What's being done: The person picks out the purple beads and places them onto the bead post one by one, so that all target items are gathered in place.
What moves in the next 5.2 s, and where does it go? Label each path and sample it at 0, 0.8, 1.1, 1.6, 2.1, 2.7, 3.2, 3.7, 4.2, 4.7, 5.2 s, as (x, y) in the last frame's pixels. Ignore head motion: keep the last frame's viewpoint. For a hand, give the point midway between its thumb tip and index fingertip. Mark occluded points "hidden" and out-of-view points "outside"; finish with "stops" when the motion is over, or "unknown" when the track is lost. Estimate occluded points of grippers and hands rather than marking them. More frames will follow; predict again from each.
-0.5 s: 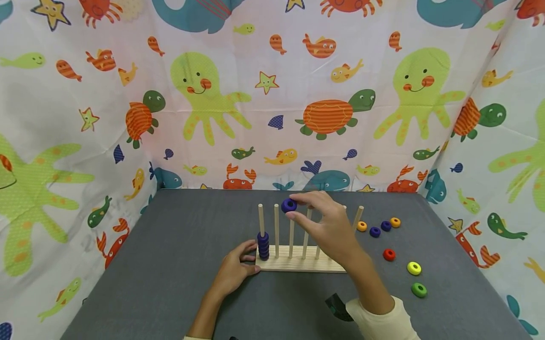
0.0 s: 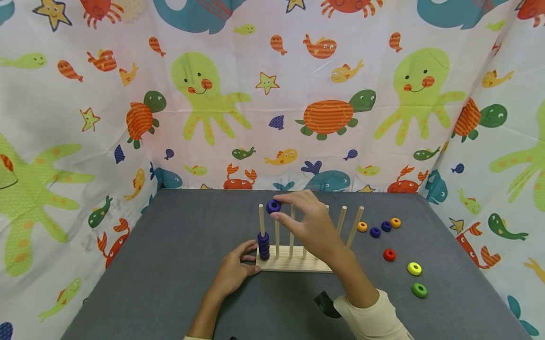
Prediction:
purple bead: (273, 207) (264, 206) (262, 204) (263, 231) stops
right hand: (276, 208) (266, 205) (264, 204) (265, 204) (282, 200) (328, 197) (361, 196) (381, 203) (385, 210) (385, 218) (385, 224)

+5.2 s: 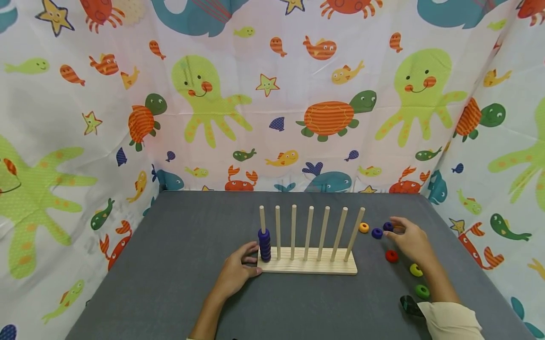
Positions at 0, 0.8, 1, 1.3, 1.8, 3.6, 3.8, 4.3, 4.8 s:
purple bead: (388, 227) (388, 229) (388, 230) (389, 233) (391, 235) (380, 202) (378, 199) (369, 195) (357, 196)
right hand: (386, 225) (386, 228) (386, 228) (387, 232) (389, 233) (378, 201) (377, 198) (368, 195) (359, 197)

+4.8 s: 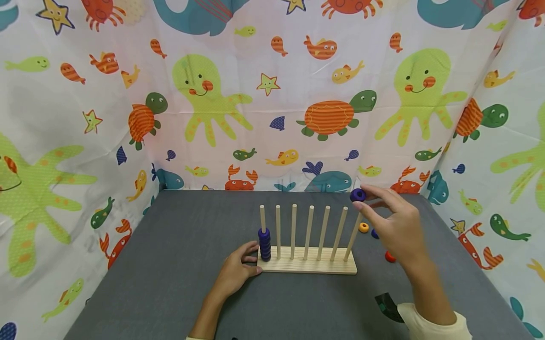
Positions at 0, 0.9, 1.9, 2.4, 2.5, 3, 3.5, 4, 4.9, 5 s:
purple bead: (358, 195) (323, 201) (284, 208) (271, 207) (269, 207) (265, 206) (263, 205) (264, 227) stops
right hand: (359, 196) (325, 203) (285, 208) (273, 207) (271, 207) (266, 206) (264, 205) (268, 203) (320, 200) (327, 200)

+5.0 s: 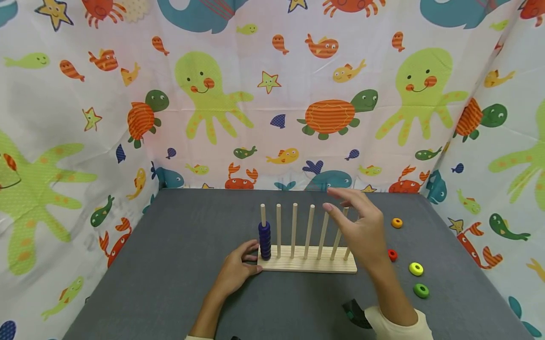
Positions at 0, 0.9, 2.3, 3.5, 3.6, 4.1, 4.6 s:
right hand: (328, 199) (375, 203) (380, 225) (374, 233) (373, 235) (375, 236) (378, 229)

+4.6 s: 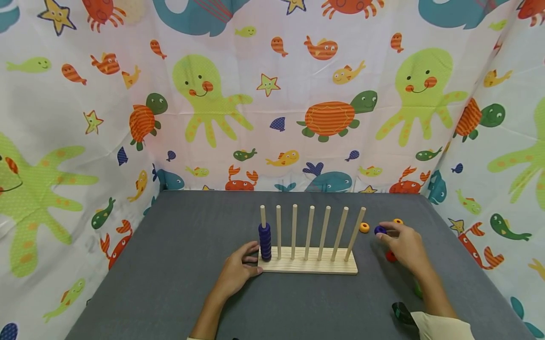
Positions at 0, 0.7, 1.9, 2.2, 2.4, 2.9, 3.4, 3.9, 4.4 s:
purple bead: (380, 230) (379, 213) (364, 198) (350, 198) (342, 199) (321, 202) (301, 204) (286, 204) (271, 206)
right hand: (378, 230) (377, 210) (363, 199) (351, 199) (343, 200) (322, 203) (303, 207) (288, 205) (275, 206)

